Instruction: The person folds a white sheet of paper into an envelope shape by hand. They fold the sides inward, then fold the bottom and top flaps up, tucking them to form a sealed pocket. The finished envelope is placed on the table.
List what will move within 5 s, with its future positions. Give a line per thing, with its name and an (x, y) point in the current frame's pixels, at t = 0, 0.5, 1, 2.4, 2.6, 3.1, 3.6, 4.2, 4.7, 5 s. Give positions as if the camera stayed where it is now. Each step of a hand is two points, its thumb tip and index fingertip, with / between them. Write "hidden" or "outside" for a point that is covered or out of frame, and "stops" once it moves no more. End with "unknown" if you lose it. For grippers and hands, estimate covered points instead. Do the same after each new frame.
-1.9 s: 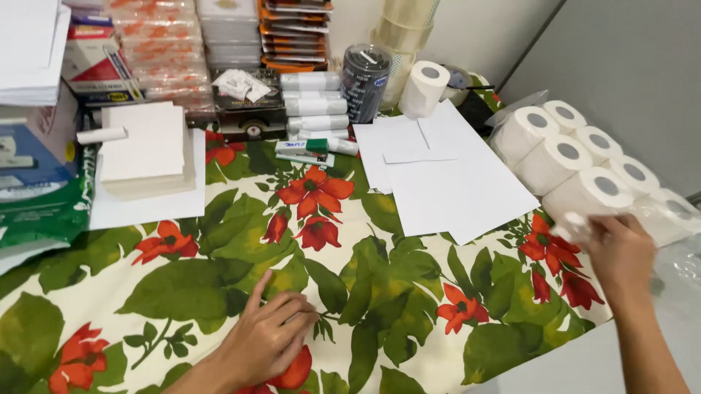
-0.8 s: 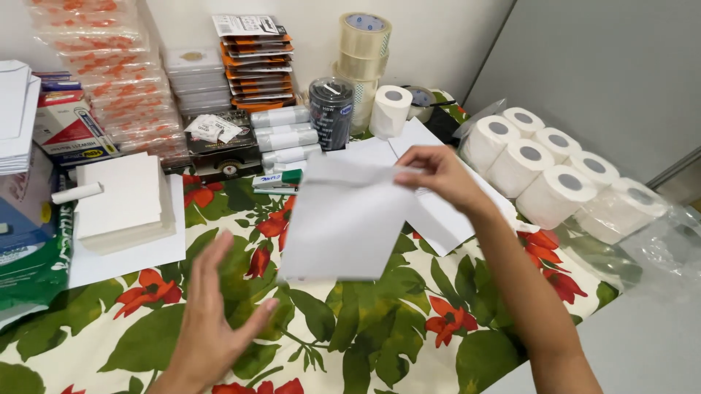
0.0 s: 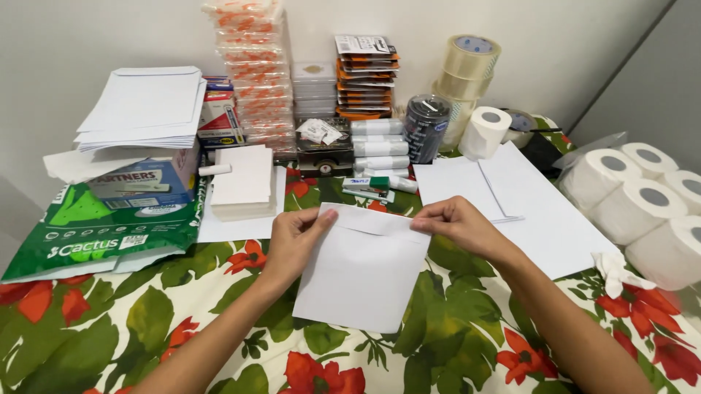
white paper envelope: (363, 268) (367, 278) (367, 247) (389, 276) (392, 260) (384, 280) (339, 243) (334, 269) stops
left hand: (329, 214)/(333, 225) (376, 254)/(377, 240) (361, 256)/(360, 216) (320, 225)/(323, 224) (321, 239)/(334, 223) (375, 270)/(378, 268) (355, 278)/(376, 260) (368, 321)/(384, 294) (370, 342)/(386, 306) (366, 345)/(383, 312)
right hand: (413, 225)/(405, 231) (371, 237)/(373, 191) (391, 223)/(384, 218) (425, 217)/(418, 213) (431, 210)/(425, 204) (382, 249)/(379, 223) (401, 285)/(393, 289) (398, 306)/(392, 304) (390, 308)/(396, 304) (389, 308)/(399, 305)

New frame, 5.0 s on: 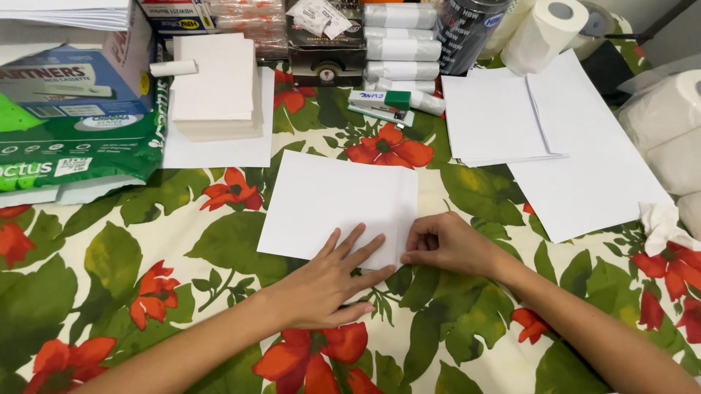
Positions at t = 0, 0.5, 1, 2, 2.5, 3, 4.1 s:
left hand: (372, 308)/(395, 270) (370, 296)/(391, 255) (377, 295)/(393, 260) (367, 297)/(393, 270) (375, 301)/(396, 269) (376, 309)/(394, 268) (380, 331)/(396, 257)

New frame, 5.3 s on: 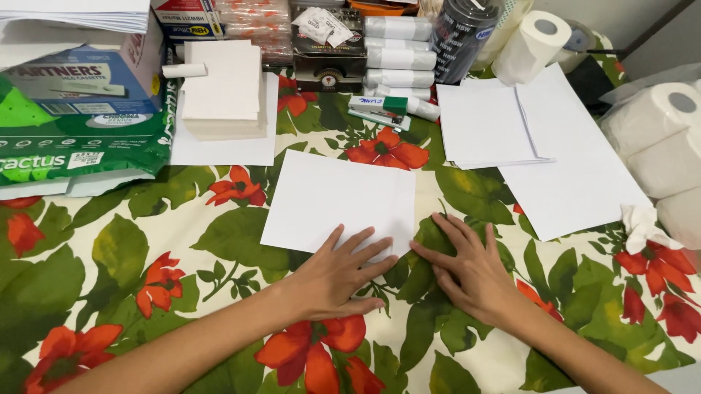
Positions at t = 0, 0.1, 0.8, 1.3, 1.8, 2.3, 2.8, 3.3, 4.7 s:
white paper envelope: (342, 207) (341, 207) (340, 221) (383, 272) (395, 299) (387, 292) (381, 297) (370, 285) (378, 288)
left hand: (384, 304)/(395, 259) (382, 307)/(396, 260) (384, 288)/(405, 229) (419, 193)/(425, 197) (444, 204)/(425, 228) (454, 226)/(441, 236) (440, 228)/(436, 237) (428, 225)/(432, 225) (423, 206)/(422, 218)
right hand: (437, 269)/(410, 244) (432, 261)/(413, 245) (409, 193)/(411, 168) (441, 196)/(448, 180) (471, 243)/(458, 230) (460, 229)/(466, 236) (438, 244)/(447, 228) (437, 238)/(449, 226) (437, 234)/(434, 222)

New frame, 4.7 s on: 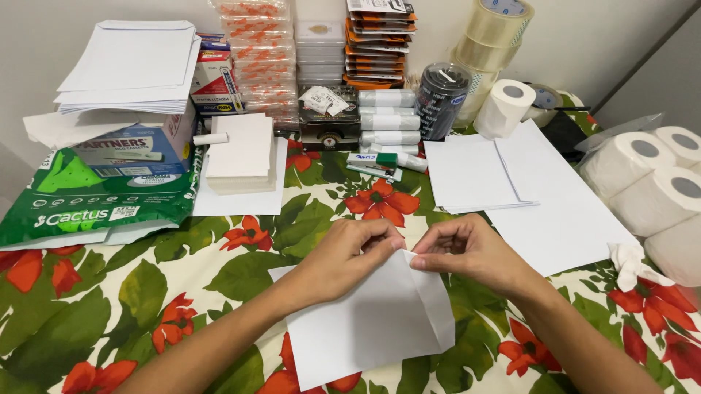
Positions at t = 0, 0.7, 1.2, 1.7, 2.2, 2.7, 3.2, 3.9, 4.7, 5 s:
white paper envelope: (361, 317) (370, 320) (366, 322) (373, 308) (358, 303) (379, 309) (388, 285) (399, 279) (399, 275) (381, 275)
left hand: (395, 241)/(397, 253) (406, 265)/(397, 267) (407, 262)/(397, 265) (395, 240)/(388, 242) (391, 235)/(385, 240) (391, 251)/(384, 249) (390, 244)/(395, 232) (367, 205)/(381, 210) (377, 217)/(379, 201) (354, 200)/(363, 181)
right hand: (414, 268)/(411, 258) (412, 275)/(411, 268) (410, 272)/(409, 270) (426, 231)/(418, 226) (433, 227)/(429, 222) (406, 256)/(405, 249) (427, 229)/(424, 200) (452, 235)/(432, 234) (425, 213)/(433, 220) (409, 216)/(405, 187)

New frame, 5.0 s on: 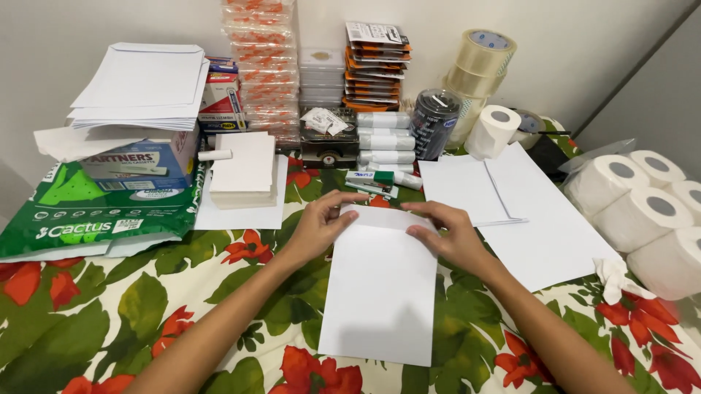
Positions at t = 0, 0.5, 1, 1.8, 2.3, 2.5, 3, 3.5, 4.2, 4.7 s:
white paper envelope: (381, 287) (372, 292) (374, 293) (369, 282) (365, 298) (386, 306) (399, 303) (403, 297) (403, 260) (408, 256)
left hand: (355, 214)/(363, 196) (350, 222)/(360, 211) (350, 222)/(362, 216) (344, 217)/(350, 212) (390, 246)/(389, 242) (387, 241)/(394, 237) (387, 247)/(403, 245) (389, 247)/(398, 231) (372, 232)/(385, 223) (378, 229)/(384, 195)
right hand: (408, 230)/(404, 202) (405, 235)/(400, 228) (406, 234)/(399, 227) (420, 237)/(420, 230) (411, 243)/(403, 240) (413, 236)/(416, 197) (419, 235)/(411, 231) (424, 231)/(418, 225) (459, 209)/(444, 224) (455, 203)/(451, 220)

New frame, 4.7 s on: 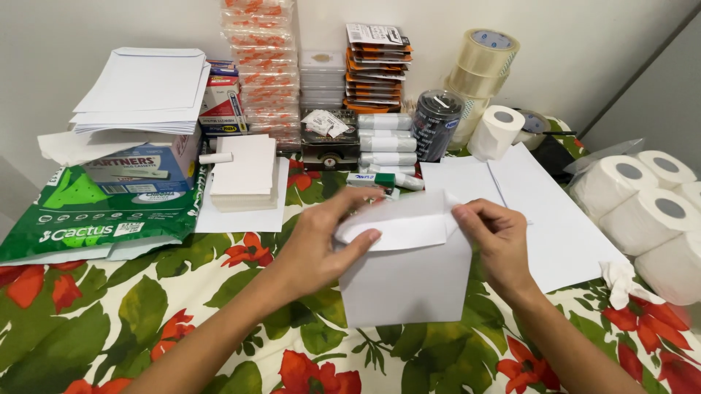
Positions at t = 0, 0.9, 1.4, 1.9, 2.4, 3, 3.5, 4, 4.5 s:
white paper envelope: (405, 262) (406, 248) (406, 245) (397, 247) (381, 262) (386, 226) (390, 264) (395, 284) (395, 269)
left hand: (375, 235)/(380, 200) (350, 201)/(366, 195) (354, 201)/(360, 208) (356, 204)/(361, 212) (371, 242)/(374, 181) (368, 211)/(318, 173) (376, 222)/(365, 204) (380, 230)/(370, 223) (353, 203)/(379, 200)
right hand: (454, 207)/(450, 224) (464, 199)/(461, 216) (461, 201)/(462, 218) (450, 208)/(452, 217) (429, 227)/(434, 223) (435, 221)/(438, 226) (430, 224)/(436, 227) (423, 247)/(429, 250) (403, 220)/(402, 215)

